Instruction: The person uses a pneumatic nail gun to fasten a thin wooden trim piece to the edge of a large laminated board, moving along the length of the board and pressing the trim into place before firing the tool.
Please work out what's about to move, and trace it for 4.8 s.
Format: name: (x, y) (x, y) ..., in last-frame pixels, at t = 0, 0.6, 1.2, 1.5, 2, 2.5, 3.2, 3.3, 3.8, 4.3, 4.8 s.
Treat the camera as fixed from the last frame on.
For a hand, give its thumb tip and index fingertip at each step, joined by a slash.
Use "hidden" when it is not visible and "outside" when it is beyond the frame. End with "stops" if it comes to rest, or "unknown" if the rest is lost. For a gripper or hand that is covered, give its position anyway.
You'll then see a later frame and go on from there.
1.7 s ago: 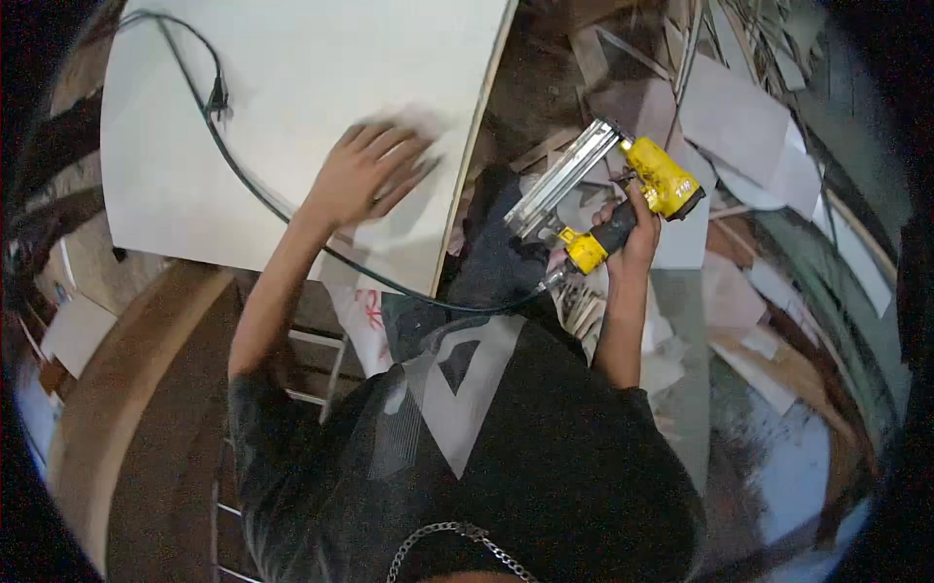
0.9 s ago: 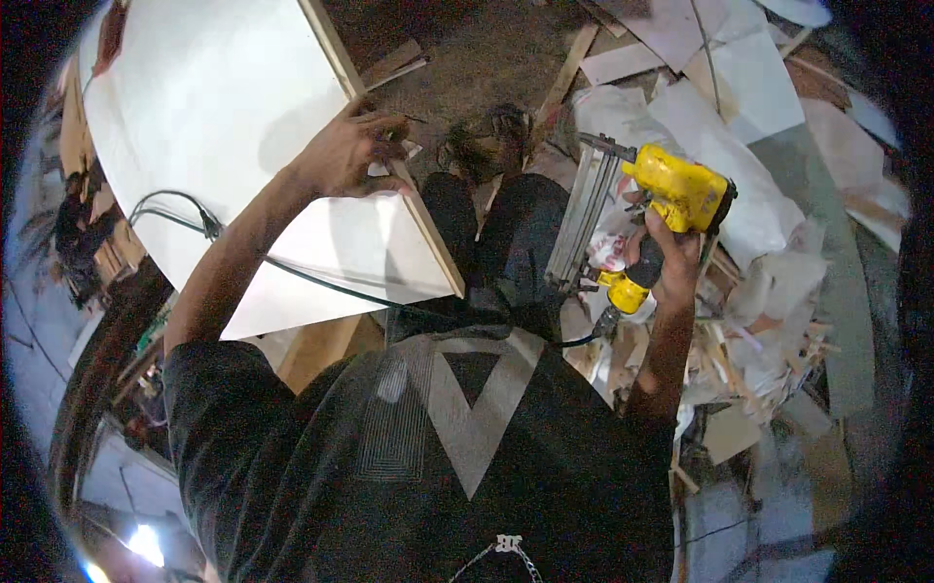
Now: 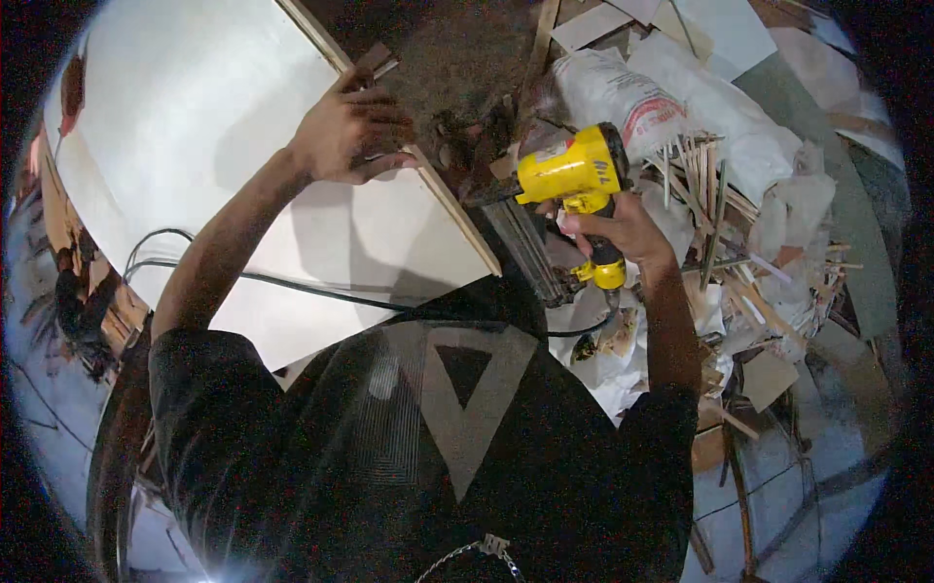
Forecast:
yellow pneumatic nail gun: (566, 189) (551, 175) (548, 172) (544, 166) (544, 162) (545, 164) (545, 157) (546, 157) (543, 155) (548, 161) (548, 165)
left hand: (410, 156)/(411, 132) (412, 158)/(410, 132) (405, 166)/(403, 138) (405, 164)/(405, 138) (413, 147)/(404, 118) (414, 149)/(403, 117) (405, 152)/(404, 115) (402, 154)/(399, 120) (399, 159)/(399, 117) (412, 165)/(419, 118) (412, 166)/(420, 129)
right hand: (569, 216)/(560, 190) (553, 202)/(541, 172) (552, 203)/(540, 169) (551, 196)/(537, 160) (553, 196)/(538, 169) (556, 195)/(539, 165) (556, 189)/(539, 157) (556, 190)/(539, 161) (554, 186)/(537, 156) (557, 202)/(539, 163) (559, 207)/(540, 173)

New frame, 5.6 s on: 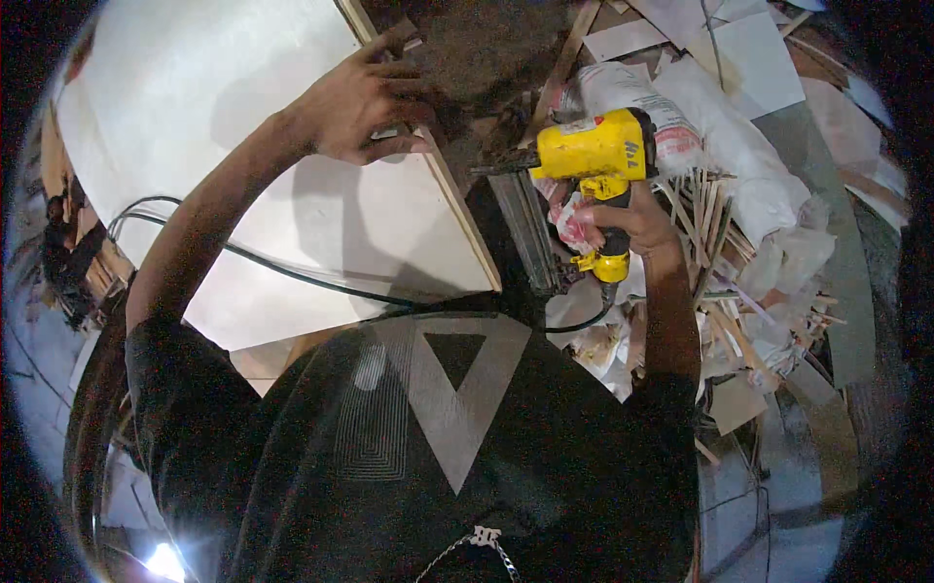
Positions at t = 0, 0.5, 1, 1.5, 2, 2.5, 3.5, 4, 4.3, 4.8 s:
yellow pneumatic nail gun: (582, 173) (565, 166) (565, 148) (563, 147) (570, 153) (633, 169) (573, 145) stops
left hand: (419, 142)/(429, 110) (405, 107)/(423, 70) (415, 115)/(407, 71) (416, 117)/(411, 68) (424, 113)/(422, 65) (385, 81)/(382, 39) (411, 96)/(415, 42) (397, 103)/(421, 68) (405, 90)/(399, 45) (411, 131)/(392, 91)
right hand: (585, 214)/(570, 175) (570, 201)/(557, 167) (570, 193)/(550, 159) (566, 195)/(551, 174) (570, 205)/(550, 173) (630, 188)/(616, 158) (574, 180)/(555, 164) (576, 182)/(548, 160) (575, 180)/(560, 179) (575, 171)/(566, 166)

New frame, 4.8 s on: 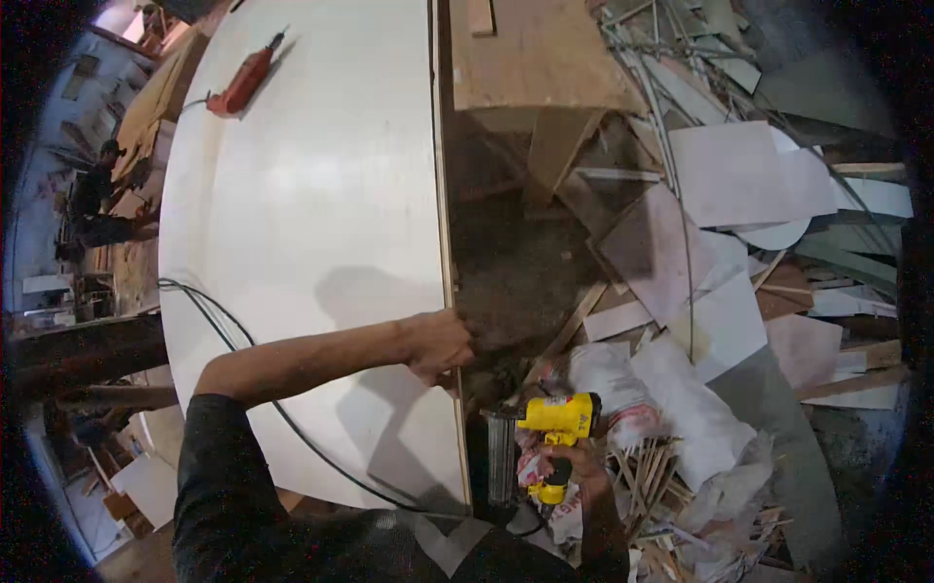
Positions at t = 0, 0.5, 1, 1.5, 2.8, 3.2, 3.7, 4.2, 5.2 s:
yellow pneumatic nail gun: (550, 427) (551, 429) (548, 433) (545, 425) (546, 429) (548, 428) (547, 429) (548, 431) (592, 453)
left hand: (447, 391)/(443, 355) (440, 401)/(444, 359) (455, 400)/(469, 367) (463, 400)/(472, 373) (456, 366)/(479, 336) (460, 368)/(479, 342) (459, 369)/(480, 339) (480, 362)/(478, 345) (443, 339)/(463, 305)
right hand: (547, 443)/(541, 438) (550, 446)/(543, 441) (541, 454)/(532, 435) (542, 447)/(530, 429) (547, 450)/(533, 429) (544, 452)/(532, 435) (544, 452)/(527, 435) (542, 458)/(529, 447) (585, 470)/(579, 445)

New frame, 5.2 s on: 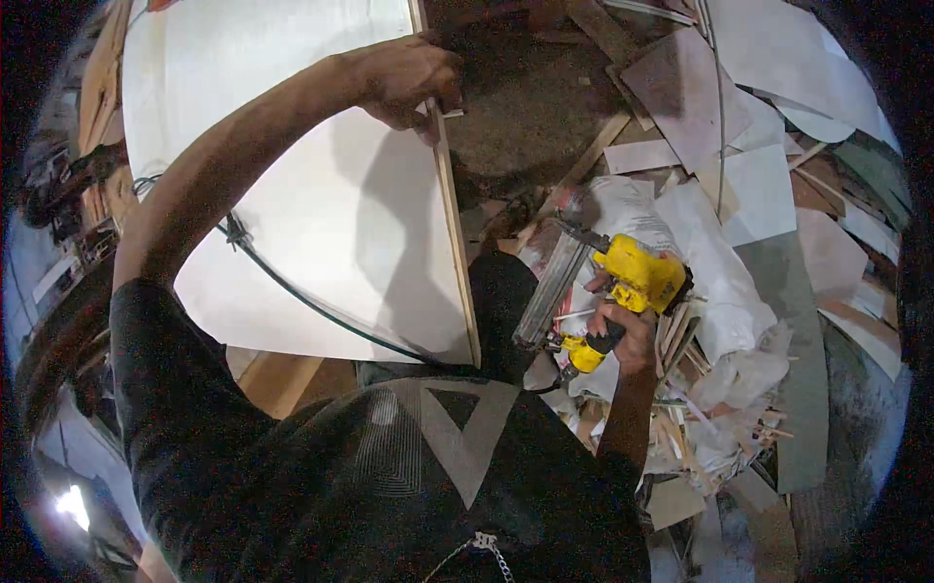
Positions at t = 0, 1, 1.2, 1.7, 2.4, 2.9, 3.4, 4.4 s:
yellow pneumatic nail gun: (616, 284) (564, 202) (563, 201) (578, 208) (571, 207) (567, 234) (570, 242) (572, 247)
left hand: (427, 132)/(450, 93) (445, 119)/(436, 100) (449, 119)/(429, 97) (451, 110)/(419, 96) (452, 139)/(422, 95) (452, 177)/(467, 138) (458, 174)/(470, 135) (466, 177)/(485, 134)
right hand: (608, 304)/(601, 272) (556, 228)/(538, 212) (554, 233)/(537, 217) (563, 244)/(562, 230) (560, 241)/(549, 227) (560, 267)/(545, 250) (562, 279)/(544, 261) (564, 281)/(545, 265)

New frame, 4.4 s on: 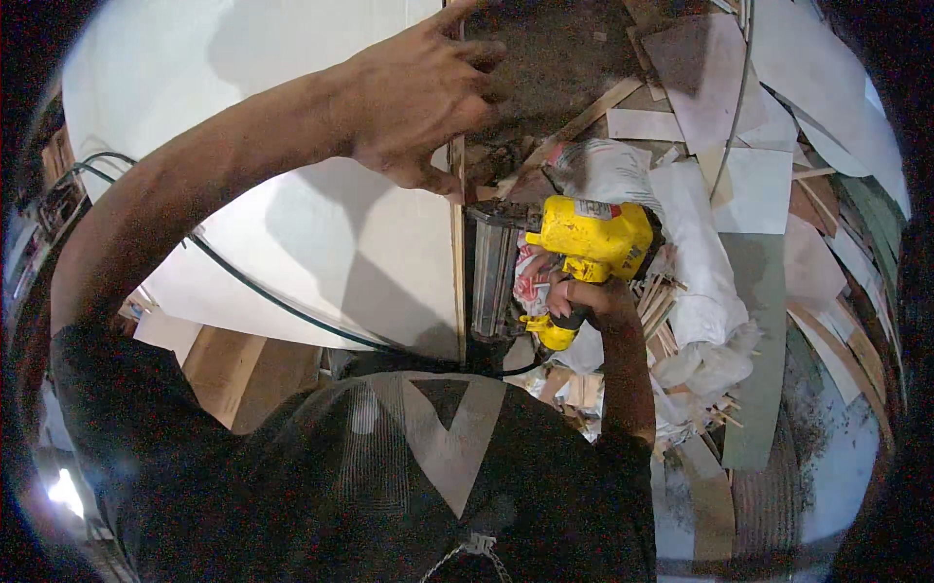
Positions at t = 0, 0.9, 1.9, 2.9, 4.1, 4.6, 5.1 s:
yellow pneumatic nail gun: (574, 249) (571, 247) (569, 247) (568, 249) (633, 270) (661, 293) (621, 213)
left hand: (469, 174)/(501, 117) (459, 187)/(498, 122) (463, 186)/(486, 121) (459, 185)/(504, 127) (435, 145)/(432, 81) (449, 140)/(452, 89) (431, 120)/(450, 69)
right hand: (560, 288)/(540, 262) (557, 284)/(539, 255) (556, 290)/(536, 263) (557, 291)/(528, 254) (612, 299)/(608, 245) (629, 309)/(632, 259) (607, 237)/(587, 196)

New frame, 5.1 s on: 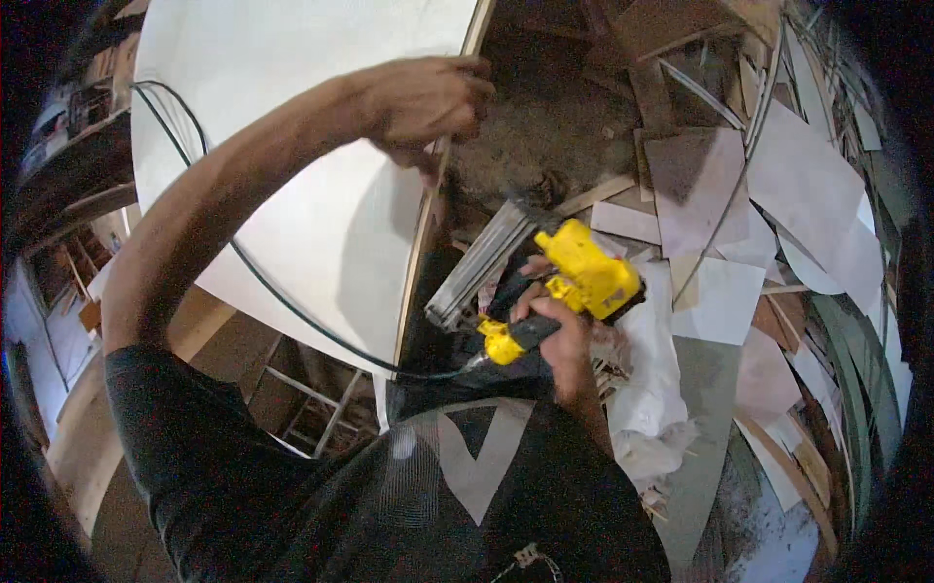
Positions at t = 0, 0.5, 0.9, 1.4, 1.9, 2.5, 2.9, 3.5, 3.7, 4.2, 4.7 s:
yellow pneumatic nail gun: (562, 280) (544, 274) (550, 283) (546, 286) (540, 278) (536, 272) (535, 275) (537, 280) (539, 281) (595, 299) (555, 257)
left hand: (426, 165)/(453, 129) (443, 149)/(473, 114) (479, 159)/(495, 128) (448, 167)/(495, 118) (483, 161)/(496, 27) unknown
right hand: (543, 296)/(537, 260) (522, 303)/(508, 261) (528, 312)/(511, 283) (524, 308)/(510, 276) (518, 308)/(501, 279) (519, 305)/(497, 272) (517, 308)/(498, 274) (517, 310)/(503, 285) (515, 310)/(502, 281) (576, 319)/(577, 271) (536, 288)/(522, 246)

